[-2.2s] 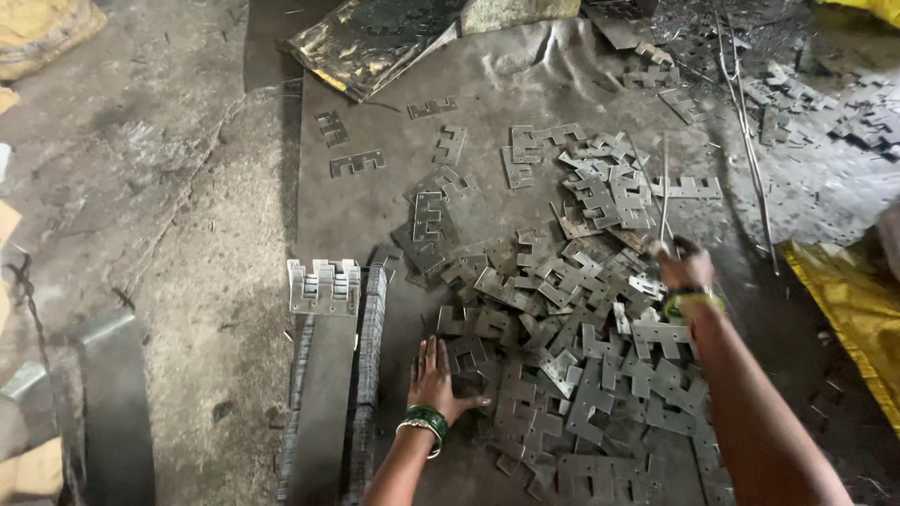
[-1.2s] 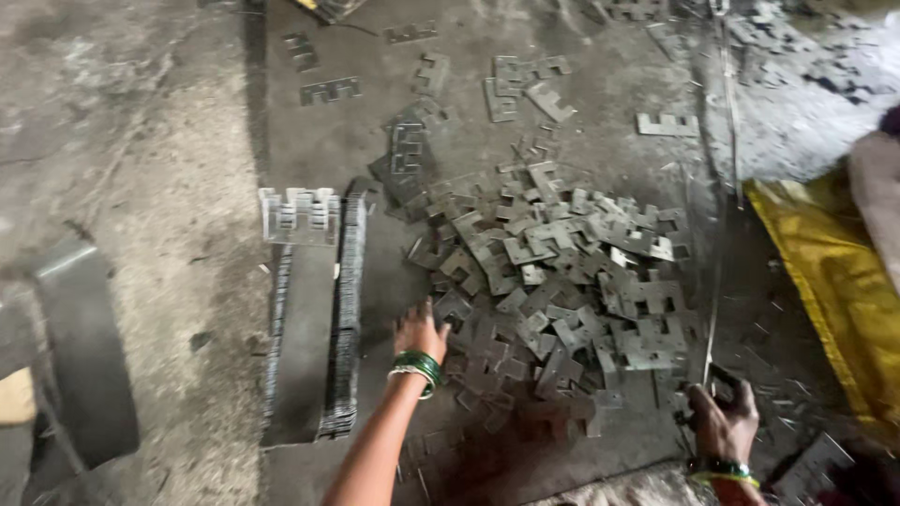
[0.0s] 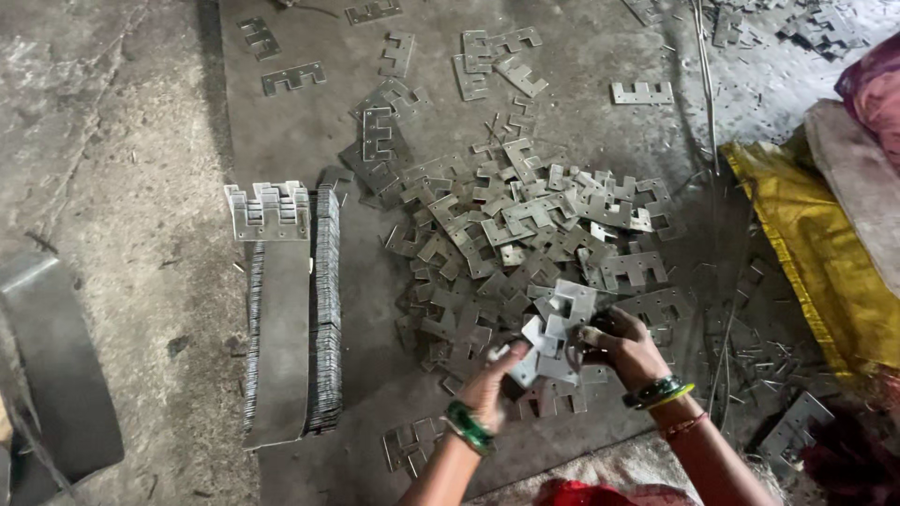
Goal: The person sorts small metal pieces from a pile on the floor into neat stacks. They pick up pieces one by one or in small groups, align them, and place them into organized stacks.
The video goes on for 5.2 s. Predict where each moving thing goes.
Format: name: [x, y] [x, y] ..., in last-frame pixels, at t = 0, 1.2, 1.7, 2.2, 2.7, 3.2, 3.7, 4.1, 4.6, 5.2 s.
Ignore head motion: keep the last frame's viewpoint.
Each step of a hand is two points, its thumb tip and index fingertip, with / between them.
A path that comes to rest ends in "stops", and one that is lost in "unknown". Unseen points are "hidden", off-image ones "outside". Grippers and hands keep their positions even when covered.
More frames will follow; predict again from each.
bunch of E-shaped metal plates: [541, 349] [536, 370] [547, 366] [535, 368] [515, 370] [520, 370] [504, 362] [462, 359] [482, 364] [486, 374]
left hand: [519, 350]/[515, 336] [545, 382]/[526, 365] [545, 369]/[531, 366] [532, 359]/[543, 370] [513, 361]/[515, 362] [527, 367]/[531, 353] [511, 375]/[508, 359] [446, 336]/[452, 345] [449, 336]/[493, 343] [455, 343]/[492, 353]
right hand: [584, 332]/[580, 323] [646, 281]/[634, 253] [661, 331]/[645, 303] [626, 337]/[615, 316] [617, 304]/[617, 294] [613, 342]/[622, 333] [560, 305]/[563, 274] [574, 285]/[562, 274] [610, 344]/[622, 328] [563, 383]/[534, 364]

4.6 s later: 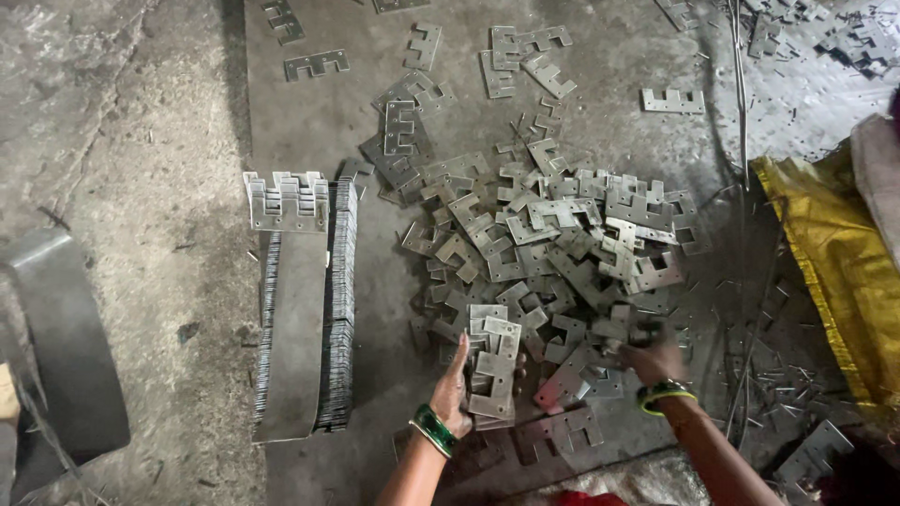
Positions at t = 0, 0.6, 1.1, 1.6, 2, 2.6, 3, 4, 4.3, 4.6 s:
bunch of E-shaped metal plates: [494, 365] [496, 374] [485, 370] [456, 361] [455, 386] [430, 390] [426, 390] [461, 389] [465, 384] [484, 387]
left hand: [462, 337]/[505, 345] [466, 343]/[502, 352] [460, 341]/[477, 336] [423, 340]/[467, 342] [406, 361]/[426, 347] [365, 368]/[407, 359] [364, 375]/[405, 357] [414, 357]/[423, 347] [426, 355]/[454, 352] [447, 356]/[456, 345]
right hand: [620, 348]/[633, 331] [573, 386]/[543, 365] [584, 364]/[563, 354] [536, 361]/[549, 331] [504, 339]/[492, 315] [509, 333]/[497, 311] [518, 332]/[540, 290] [541, 368]/[568, 330] [553, 372]/[558, 346] [559, 423]/[541, 392]

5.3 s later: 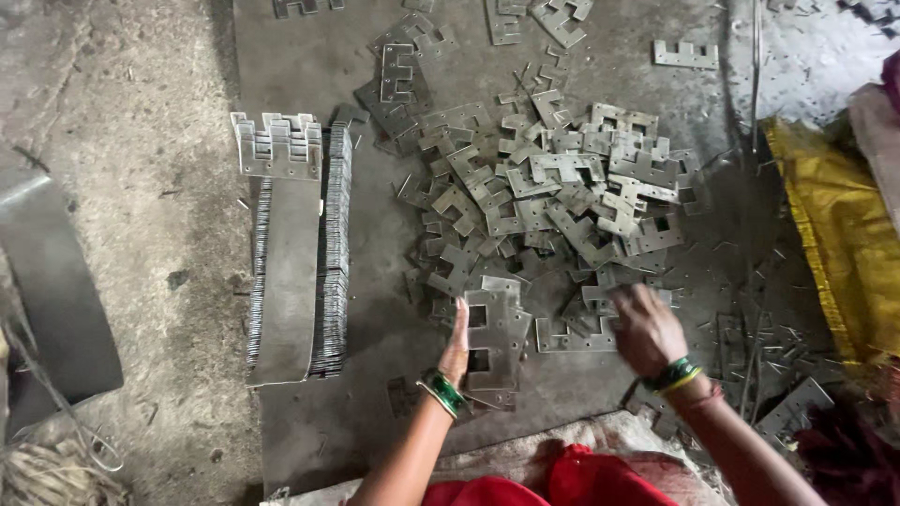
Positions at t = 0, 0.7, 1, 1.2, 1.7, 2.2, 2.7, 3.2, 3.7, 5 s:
bunch of E-shaped metal plates: [495, 342] [504, 346] [502, 360] [494, 351] [503, 354] [461, 351] [474, 342] [478, 338] [504, 338] [505, 347]
left hand: [457, 310]/[476, 305] [489, 331]/[505, 337] [485, 329]/[506, 333] [472, 325]/[508, 334] [476, 334]/[492, 336] [438, 322]/[474, 325] [458, 330]/[480, 331] [459, 320]/[480, 318] [472, 322]/[504, 324] [462, 309]/[497, 312]
right hand: [613, 326]/[604, 302] [596, 335]/[591, 312] [601, 263]/[594, 236] [600, 267]/[591, 240] [559, 318]/[554, 297] [518, 261]/[505, 231] [595, 223]/[579, 177] [612, 260]/[591, 233] [597, 263]/[591, 245] [599, 246]/[594, 218]

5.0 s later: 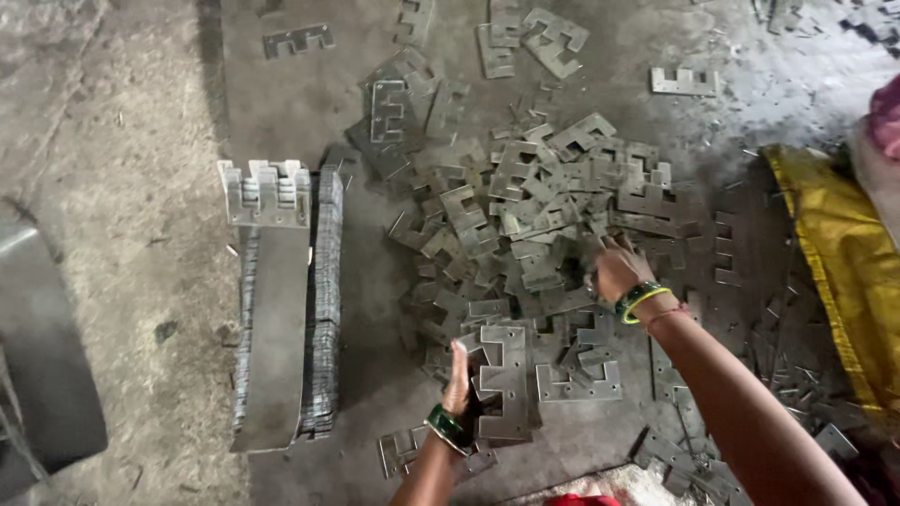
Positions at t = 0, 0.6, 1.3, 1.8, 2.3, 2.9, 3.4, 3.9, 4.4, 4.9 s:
bunch of E-shaped metal plates: [502, 384] [497, 386] [504, 379] [501, 391] [473, 383] [322, 334] [264, 349] [232, 349] [240, 369] [232, 368]
left hand: [456, 346]/[493, 346] [464, 354]/[499, 356] [475, 361]/[507, 365] [470, 359]/[503, 362] [451, 358]/[480, 354] [359, 338]/[339, 288] [293, 382]/[283, 331] [147, 337]/[164, 320] [190, 320]/[207, 309] [149, 337]/[167, 320]
right hand: [595, 277]/[589, 248] [650, 314]/[645, 284] [620, 288]/[624, 285] [585, 350]/[575, 314] [556, 326]/[556, 303] [394, 316]/[386, 242] [288, 366]/[273, 299] [281, 351]/[272, 296] [269, 384]/[259, 331] [260, 394]/[247, 316]

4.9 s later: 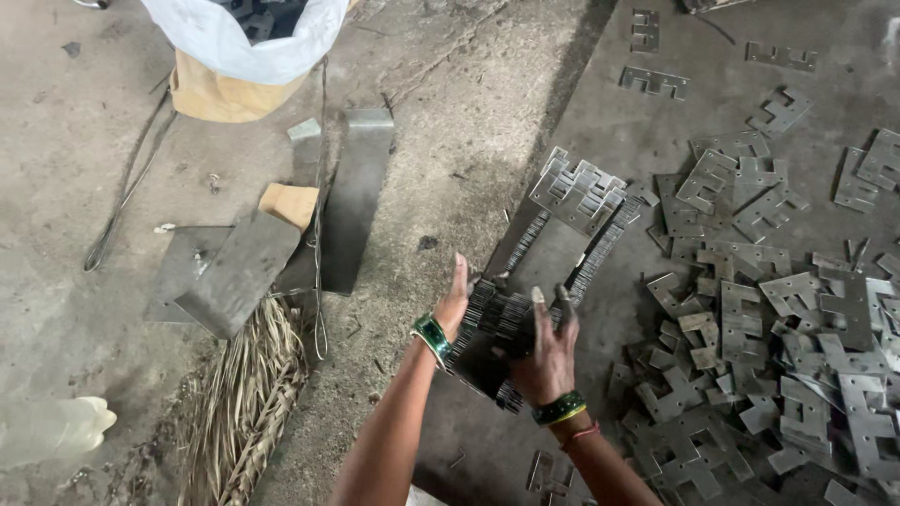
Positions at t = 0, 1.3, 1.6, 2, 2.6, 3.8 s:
bunch of E-shaped metal plates: [502, 318] [505, 313] [513, 301] [561, 205] [587, 180] [597, 216]
left hand: [458, 261]/[456, 257] [492, 298]/[473, 287] [513, 411]/[498, 381] [502, 387]/[488, 384] [558, 109]/[550, 121] [678, 281]/[659, 274]
right hand: [502, 351]/[538, 288] [516, 351]/[539, 291] [517, 334]/[541, 279] [544, 244]/[585, 197] [576, 224]/[665, 185] outside

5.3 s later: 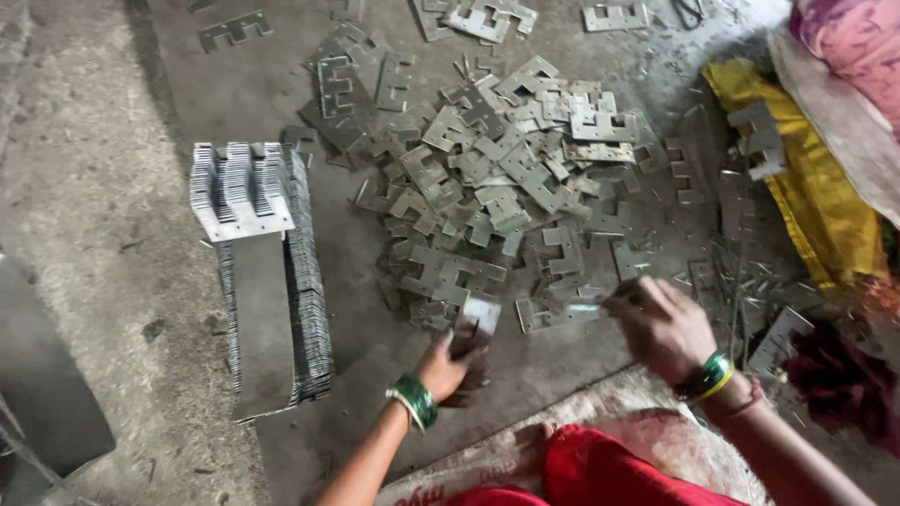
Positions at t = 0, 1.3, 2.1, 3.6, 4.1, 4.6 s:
bunch of E-shaped metal plates: [472, 344] [475, 320] [481, 337] [451, 351] [457, 344] [461, 346]
left hand: [479, 351]/[475, 338] [439, 297]/[473, 290] [475, 332]/[479, 325] [419, 323]/[454, 324] [420, 314]/[458, 311] [428, 318]/[467, 319]
right hand: [633, 319]/[611, 305] [565, 279]/[563, 253] [522, 309]/[531, 296] [526, 296]/[532, 280] [539, 275]/[568, 256] [550, 276]/[555, 252]

